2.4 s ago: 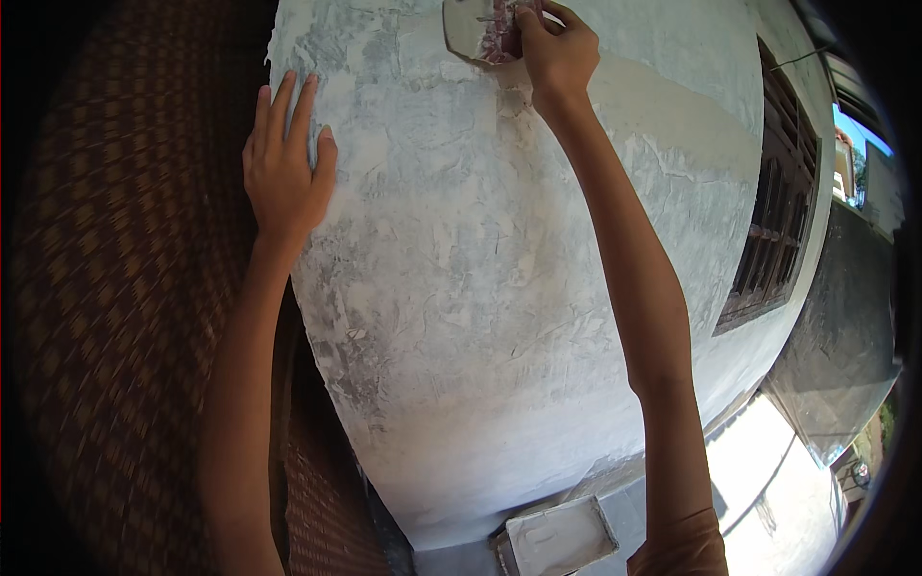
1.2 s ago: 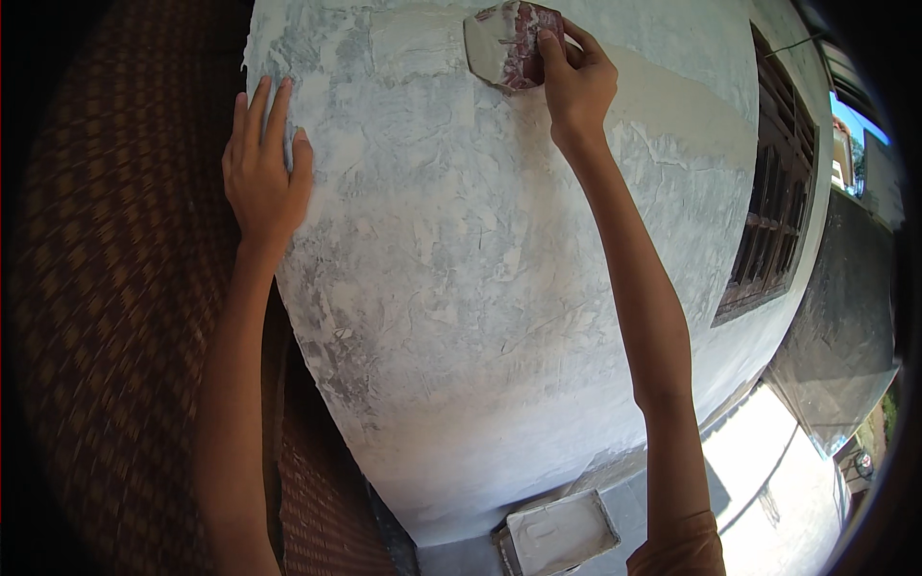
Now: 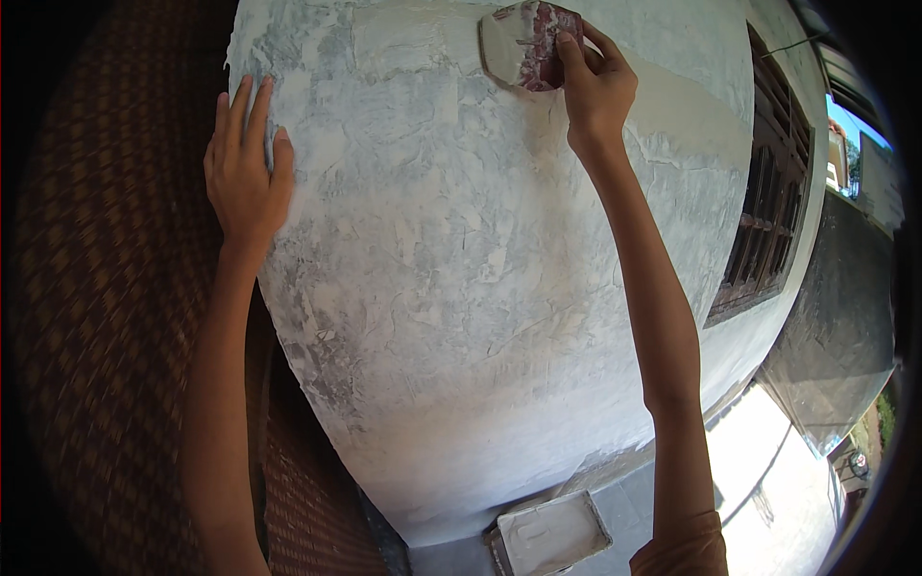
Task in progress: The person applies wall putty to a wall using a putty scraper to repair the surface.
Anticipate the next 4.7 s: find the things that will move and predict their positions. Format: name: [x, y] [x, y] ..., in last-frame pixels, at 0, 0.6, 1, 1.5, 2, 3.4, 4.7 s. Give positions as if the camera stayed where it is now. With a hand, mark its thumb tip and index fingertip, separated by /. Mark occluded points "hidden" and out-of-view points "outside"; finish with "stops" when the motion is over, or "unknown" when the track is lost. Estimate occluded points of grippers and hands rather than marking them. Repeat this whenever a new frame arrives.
red putty scraper: [529, 46] [594, 56] [574, 87] [668, 232] [670, 347] [557, 554] [545, 567]
right hand: [561, 38]/[572, 27] [631, 51]/[642, 46] [614, 75]/[624, 62] [703, 232]/[700, 213] [691, 342]/[688, 329] [562, 552]/[557, 548] [547, 561]/[542, 561]

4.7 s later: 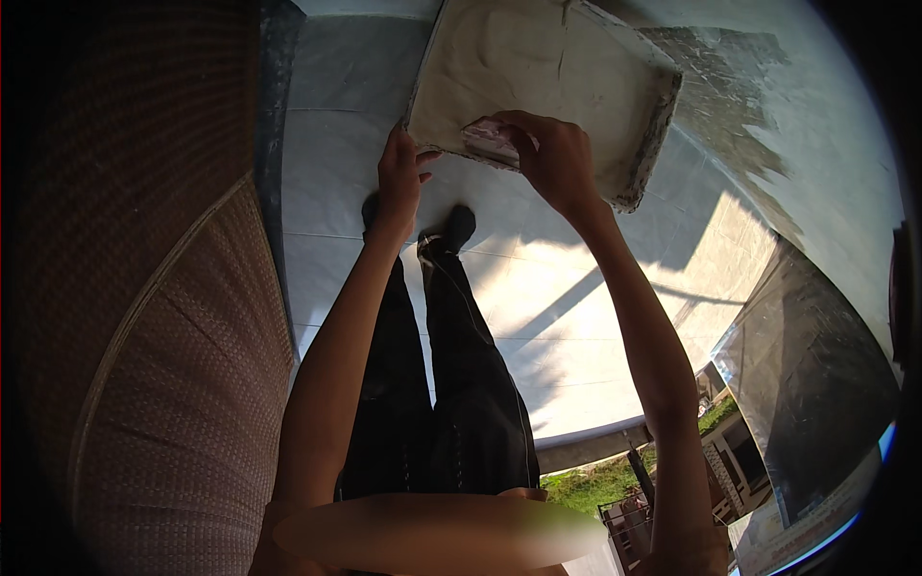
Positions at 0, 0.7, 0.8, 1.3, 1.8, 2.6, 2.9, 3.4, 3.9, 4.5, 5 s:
red putty scraper: [491, 141] [496, 176] [493, 181] [624, 82] hidden hidden hidden hidden hidden hidden hidden
left hand: [406, 128]/[416, 121] [409, 137]/[406, 128] [404, 145]/[396, 125] [326, 59]/[270, 2] unknown
right hand: [505, 131]/[495, 121] [527, 171]/[516, 160] [525, 183]/[516, 168] [690, 116]/[669, 77] unknown

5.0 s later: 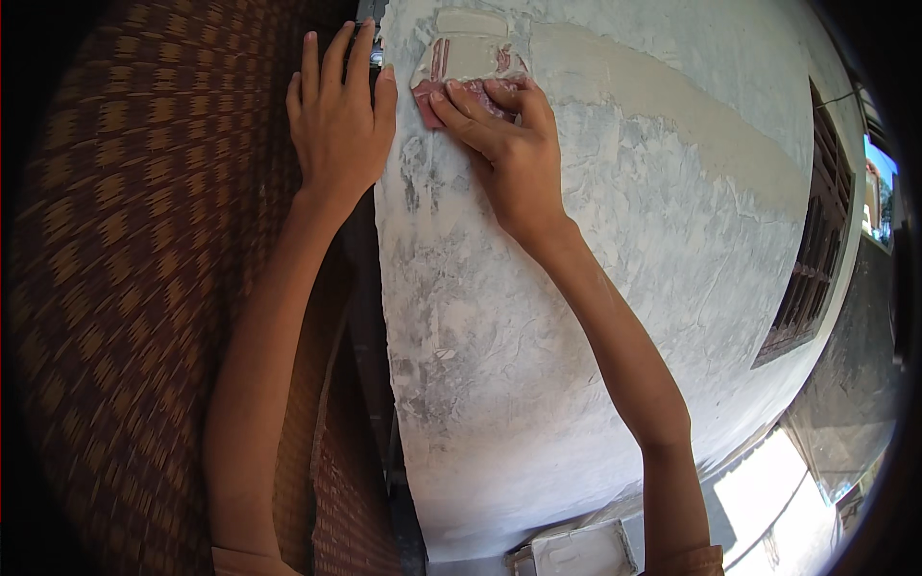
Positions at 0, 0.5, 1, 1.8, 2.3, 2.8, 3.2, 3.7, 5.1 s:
red putty scraper: [470, 78] [479, 178] [528, 30] [597, 32] [557, 34] [484, 43] [545, 53] [525, 28] [660, 92]
right hand: [469, 129]/[436, 102] [521, 197]/[504, 165] [560, 8]/[574, 2] [631, 18]/[644, 13] [595, 15]/[605, 6] [523, 8]/[529, 1] [580, 33]/[589, 23] [561, 9]/[568, 3] [691, 85]/[690, 76]

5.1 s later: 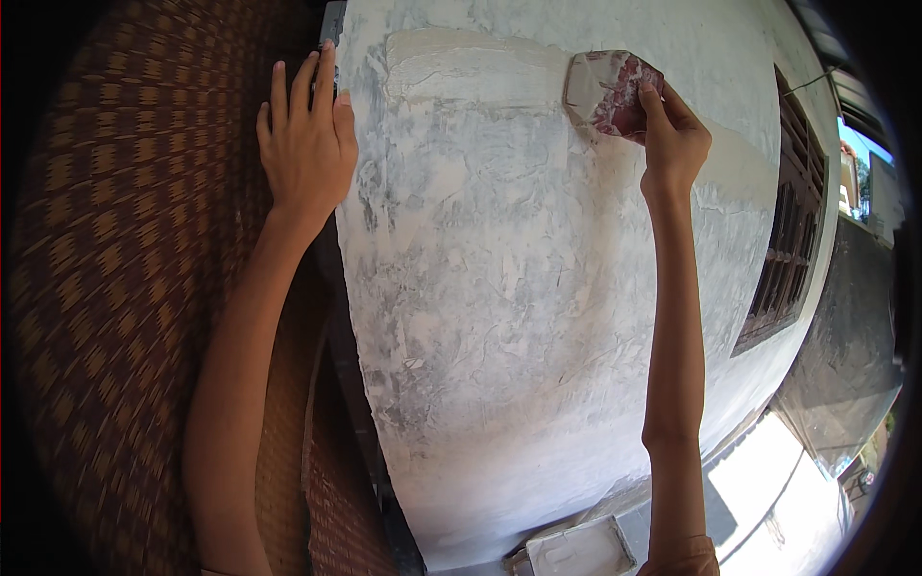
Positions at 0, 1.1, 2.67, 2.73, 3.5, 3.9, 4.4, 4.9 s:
red putty scraper: [614, 95] [598, 67] [586, 75] [521, 64] [517, 52] [509, 43] [556, 75] [534, 51]
right hand: [643, 86]/[644, 77] [626, 62]/[626, 57] [618, 68]/[617, 61] [566, 51]/[569, 42] [546, 34]/[555, 29] [543, 26]/[554, 25] [590, 60]/[589, 53] [567, 38]/[573, 35]

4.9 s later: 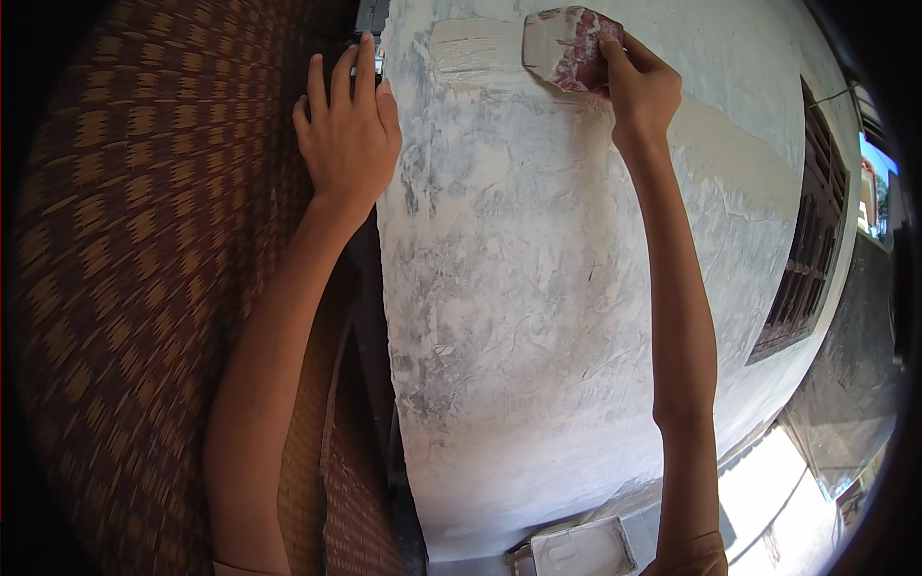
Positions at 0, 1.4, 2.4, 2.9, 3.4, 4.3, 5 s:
red putty scraper: [572, 49] [484, 44] [533, 23] [545, 49] [559, 59] [622, 77] [517, 57]
right hand: [605, 38]/[610, 36] [527, 15]/[526, 7] outside [589, 21]/[576, 19] [597, 40]/[601, 34] [653, 68]/[653, 63] [560, 28]/[560, 24]

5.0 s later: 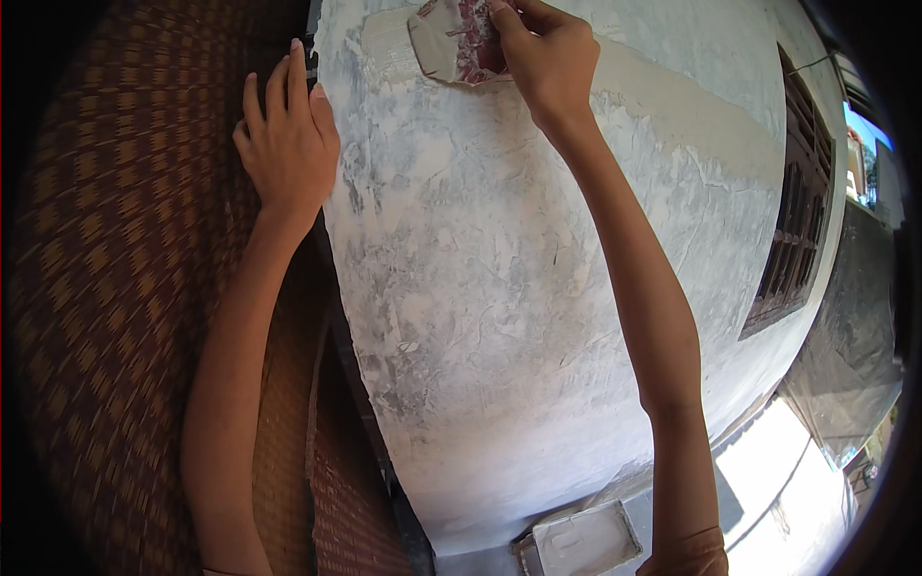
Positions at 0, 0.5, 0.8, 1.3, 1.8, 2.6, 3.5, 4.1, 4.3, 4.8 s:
red putty scraper: [460, 39] [477, 46] [544, 31] [533, 26] [481, 29] [555, 41] [608, 61] [557, 36] [630, 52] [462, 42]
right hand: [501, 3]/outside [524, 16]/[522, 8] [585, 9]/[575, 6] [568, 3]/outside outside [590, 26]/[593, 21] [637, 51]/[637, 48] [592, 21]/[596, 22] [653, 47]/[657, 47] [503, 9]/[508, 3]

